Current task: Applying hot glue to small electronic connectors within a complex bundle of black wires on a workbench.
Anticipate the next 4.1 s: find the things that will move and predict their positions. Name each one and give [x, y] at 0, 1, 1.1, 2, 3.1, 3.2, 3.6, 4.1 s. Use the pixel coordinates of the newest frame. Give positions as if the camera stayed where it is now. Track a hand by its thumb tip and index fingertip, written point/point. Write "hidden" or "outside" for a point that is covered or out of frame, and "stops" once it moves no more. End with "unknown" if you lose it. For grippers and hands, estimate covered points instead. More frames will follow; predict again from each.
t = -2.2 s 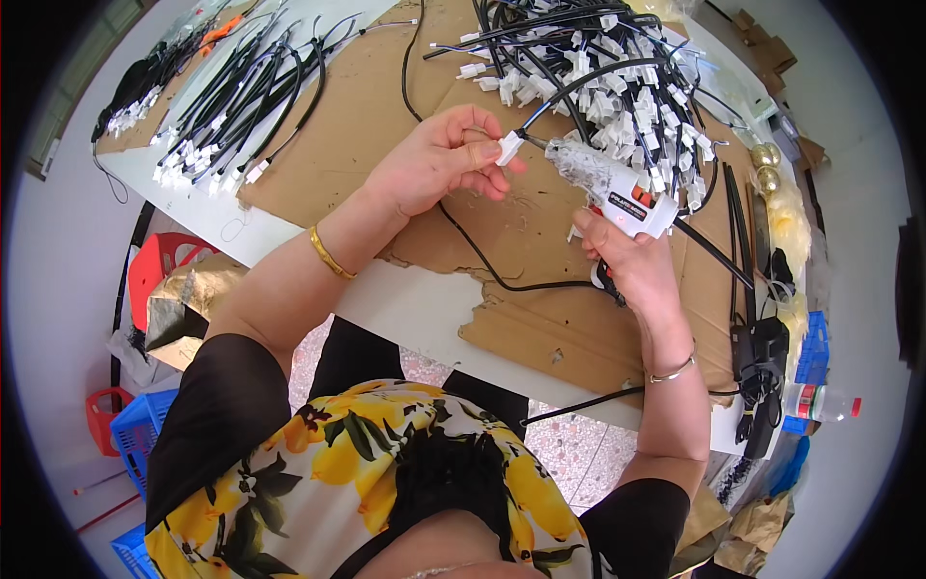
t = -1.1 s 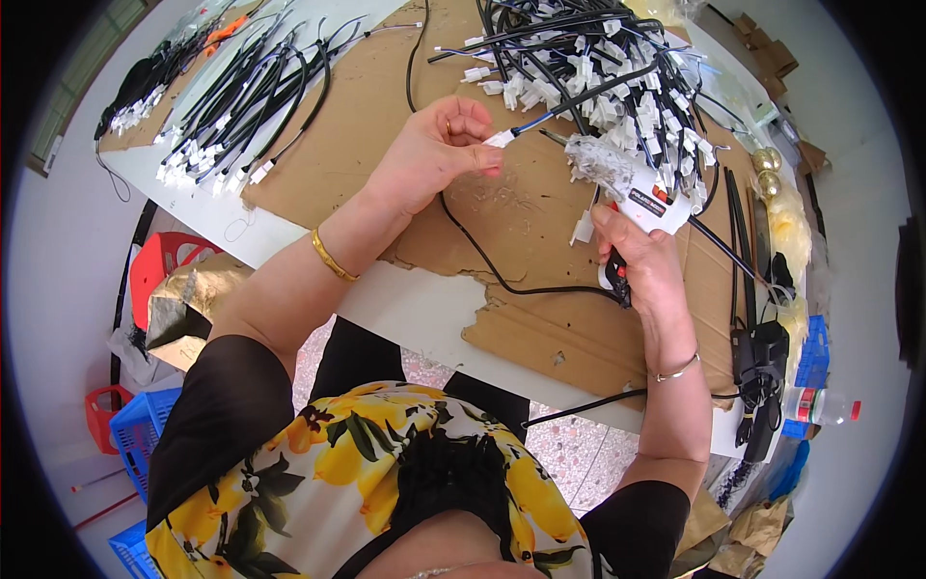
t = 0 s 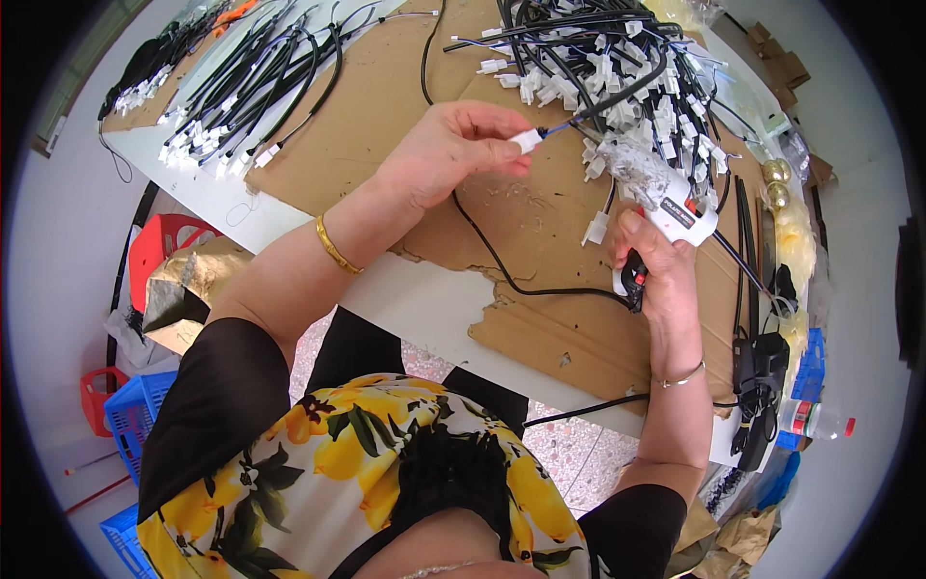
white hot glue gun: [663, 200] [638, 201] stops
black cable with white connector: [631, 90] [636, 112] [637, 113] [636, 113] [637, 101] [637, 101] [636, 87] [641, 98]
left hand: [518, 151]/[533, 138] [513, 138]/[503, 116] [514, 138]/[504, 116] [512, 136]/[501, 116] [513, 135]/[503, 115] [515, 136]/[504, 118] [511, 139]/[510, 125] [509, 143]/[517, 132]
right hand: [624, 217]/[625, 222] [598, 220]/[605, 220] [598, 220]/[607, 221] [596, 218]/[605, 218] [597, 215]/[608, 215] stops

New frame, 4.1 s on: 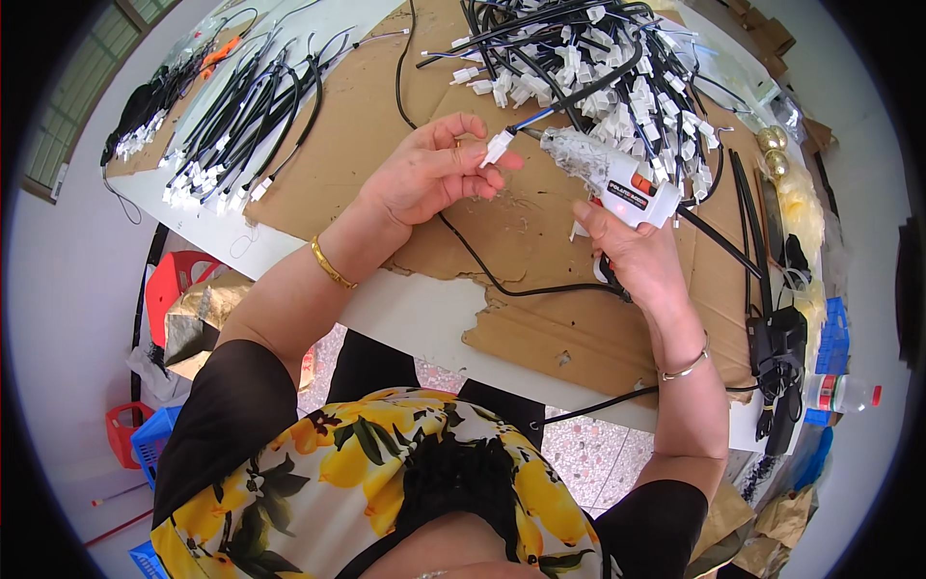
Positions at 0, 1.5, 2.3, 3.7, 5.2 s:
white hot glue gun: [619, 182] [630, 185] [641, 178] [641, 177] [642, 161]
black cable with white connector: [605, 81] [568, 59] hidden hidden hidden
thin black stick: [456, 51] [456, 51] [456, 51] [456, 51] [438, 74]
left hand: [480, 148]/[487, 136] [449, 103]/[423, 95] unknown
right hand: [576, 206]/[591, 201] [589, 207]/[591, 208] [613, 193]/[611, 191] [611, 193]/[605, 202] [612, 176]/[609, 198]

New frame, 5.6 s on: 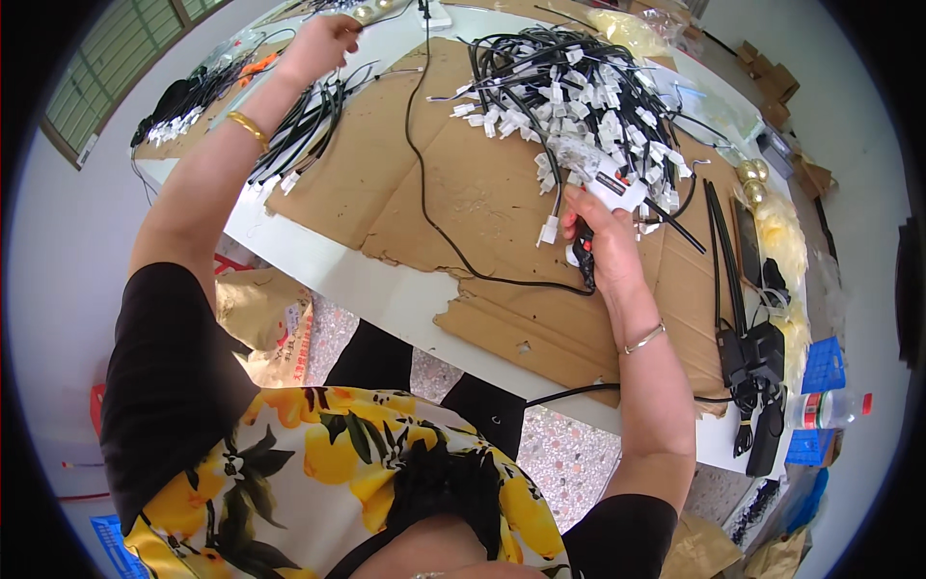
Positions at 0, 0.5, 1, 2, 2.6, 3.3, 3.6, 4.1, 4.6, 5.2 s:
white hot glue gun: [600, 179] [587, 177] [582, 278] [590, 177] [590, 177] [600, 185] [592, 178] [618, 182] [603, 186] [595, 190]
thin black stick: [551, 149] [671, 218] [754, 288] [748, 278] stops
black cable with white connector: hidden hidden hidden [596, 2] [543, 122] [543, 122] [554, 120] [512, 108] [501, 76] [507, 74]
left hand: [351, 40]/[362, 31] [715, 104]/[724, 99] [778, 244]/[774, 235] [551, 16]/[545, 19] [487, 36]/[486, 42] [485, 113]/[472, 118] [476, 161]/[482, 156] [491, 127]/[506, 130] [494, 154]/[512, 135] [497, 169]/[509, 150]
right hand: [573, 189]/[569, 204] [553, 186]/[549, 202] [573, 189]/[563, 187] [564, 192]/[556, 209] [563, 193]/[557, 200] [572, 191]/[558, 209] [565, 189]/[552, 206] [587, 191]/[570, 201] [576, 201]/[569, 206] [568, 208]/[564, 211]

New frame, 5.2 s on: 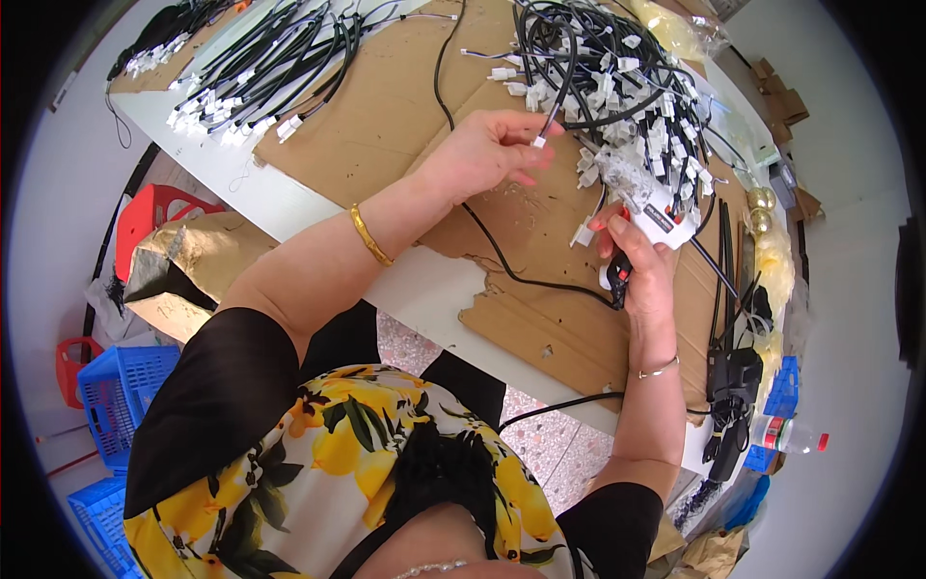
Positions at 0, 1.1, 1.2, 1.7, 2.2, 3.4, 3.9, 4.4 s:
black cable with white connector: [573, 52] [611, 78] [609, 78] [613, 79] stops
left hand: [541, 153]/[555, 133] [542, 156]/[536, 133] [543, 156]/[536, 132] [540, 154]/[531, 130] [539, 151]/[529, 129] [541, 150]/[531, 128] [541, 150]/[532, 128] [543, 151]/[528, 120]
right hand: [617, 219]/[609, 218] [600, 219]/[600, 217] stops

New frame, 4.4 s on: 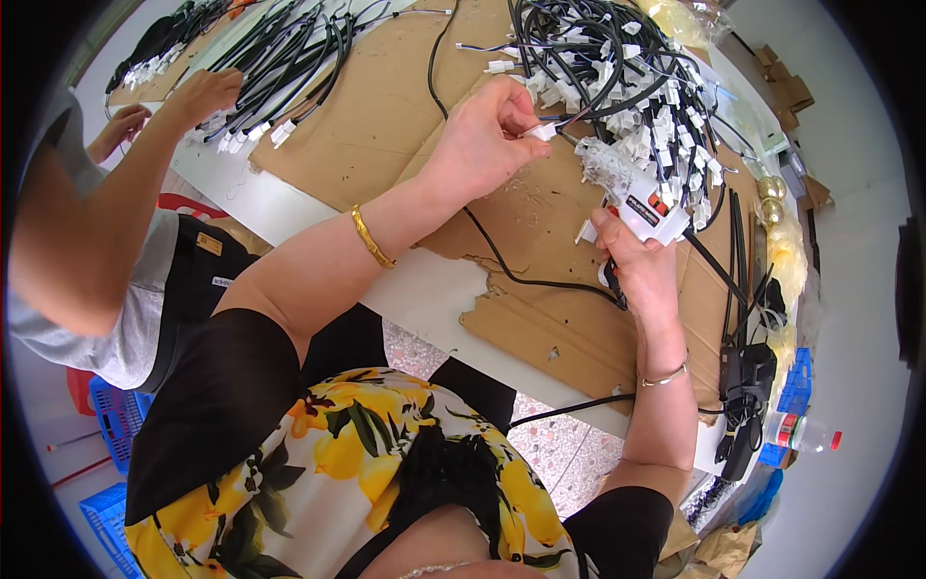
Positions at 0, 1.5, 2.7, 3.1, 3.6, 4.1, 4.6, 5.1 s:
white hot glue gun: [635, 200] [634, 196] [662, 196] [665, 196] [670, 199] stops
black cable with white connector: [618, 67] [622, 96] [638, 95] [637, 91] [636, 88] [625, 78] [635, 95] [627, 101]
left hand: [543, 145]/[525, 113] [543, 148]/[529, 117] [552, 148]/[550, 144] [549, 137]/[547, 139] [545, 137]/[542, 129] [558, 170]/[558, 141] [551, 161]/[548, 133] [545, 161]/[542, 142]
right hand: [598, 212]/[604, 215] [600, 210]/[607, 212] [624, 205]/[629, 207] [629, 203]/[631, 207] [635, 204]/[635, 204] stops

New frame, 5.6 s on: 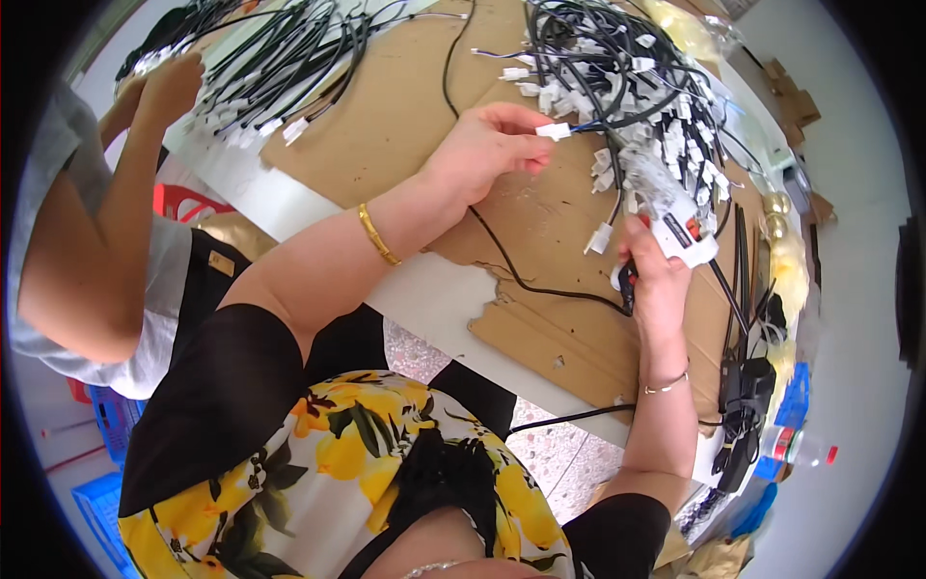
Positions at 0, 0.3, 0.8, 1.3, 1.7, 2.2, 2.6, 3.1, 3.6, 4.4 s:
white hot glue gun: [668, 219] [652, 212] [647, 209] [644, 212] [648, 220] [645, 214] [646, 215] [646, 215] [648, 212] [661, 214]
black cable with white connector: [638, 116] [637, 119] [626, 101] [628, 99] [633, 102] [631, 98] [607, 107] [603, 102] [605, 90] [595, 88]
left hand: [548, 141]/[550, 128] [542, 137]/[550, 130] [547, 144]/[560, 134] [547, 144]/[559, 129] [547, 146]/[561, 130] [548, 144]/[562, 126] [548, 147]/[560, 128] [549, 144]/[560, 126] [549, 145]/[561, 133] [554, 164]/[563, 148]
right hand: [631, 223]/[631, 221] [620, 220]/[621, 224] [611, 218]/[620, 216] [609, 220]/[618, 216] [611, 226]/[622, 223] [609, 223]/[618, 214] [609, 226]/[617, 216] [608, 229]/[617, 219] [611, 225]/[618, 218] [622, 219]/[630, 219]

